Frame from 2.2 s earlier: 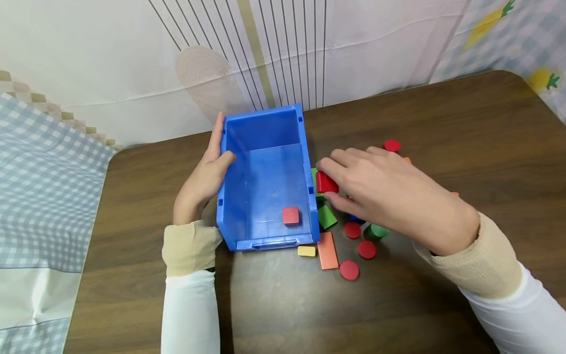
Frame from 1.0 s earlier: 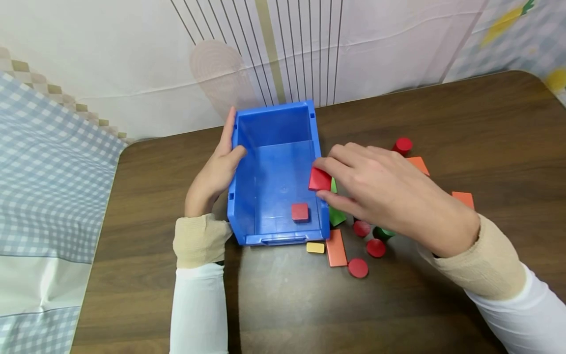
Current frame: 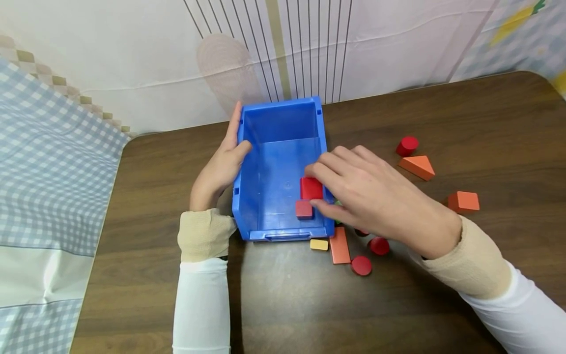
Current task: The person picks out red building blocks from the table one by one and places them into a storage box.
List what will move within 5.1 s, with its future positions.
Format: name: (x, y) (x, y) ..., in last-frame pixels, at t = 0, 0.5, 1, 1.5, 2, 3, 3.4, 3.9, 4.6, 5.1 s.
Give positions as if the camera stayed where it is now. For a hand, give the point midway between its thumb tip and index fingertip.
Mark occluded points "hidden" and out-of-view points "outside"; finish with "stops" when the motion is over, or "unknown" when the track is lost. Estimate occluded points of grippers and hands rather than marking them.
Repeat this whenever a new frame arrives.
red cube block: (311, 189) (301, 193) (295, 195) (289, 200) (286, 204) (289, 199) (285, 201) hidden hidden hidden
right hand: (315, 191) (304, 196) (296, 198) (289, 202) (289, 207) (294, 198) (293, 198) (287, 202) (278, 200) (277, 202)

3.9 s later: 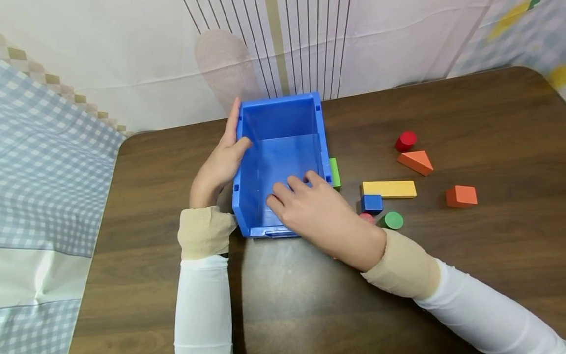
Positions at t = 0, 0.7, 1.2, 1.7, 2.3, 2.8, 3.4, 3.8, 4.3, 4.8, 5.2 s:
right hand: (283, 206) (274, 204) (273, 206) (276, 207) (275, 213) (276, 213) stops

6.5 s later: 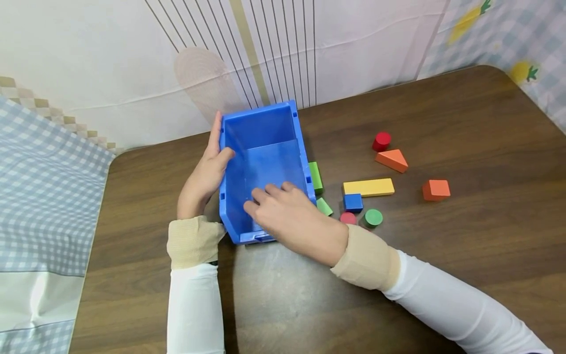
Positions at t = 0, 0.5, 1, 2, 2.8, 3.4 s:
right hand: (256, 217) (252, 211) (259, 198) (287, 166) (302, 155) (307, 152)

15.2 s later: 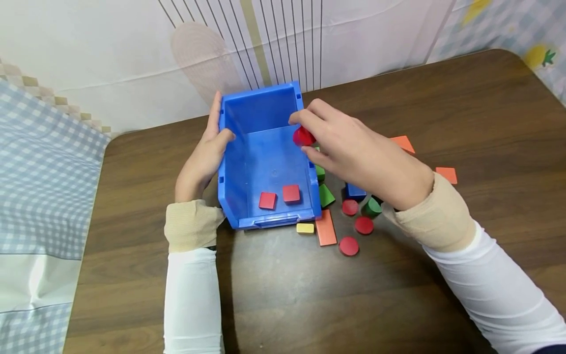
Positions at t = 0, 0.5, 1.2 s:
red cylinder block: (304, 137) (292, 149) (285, 158)
right hand: (301, 139) (293, 155) (283, 160)

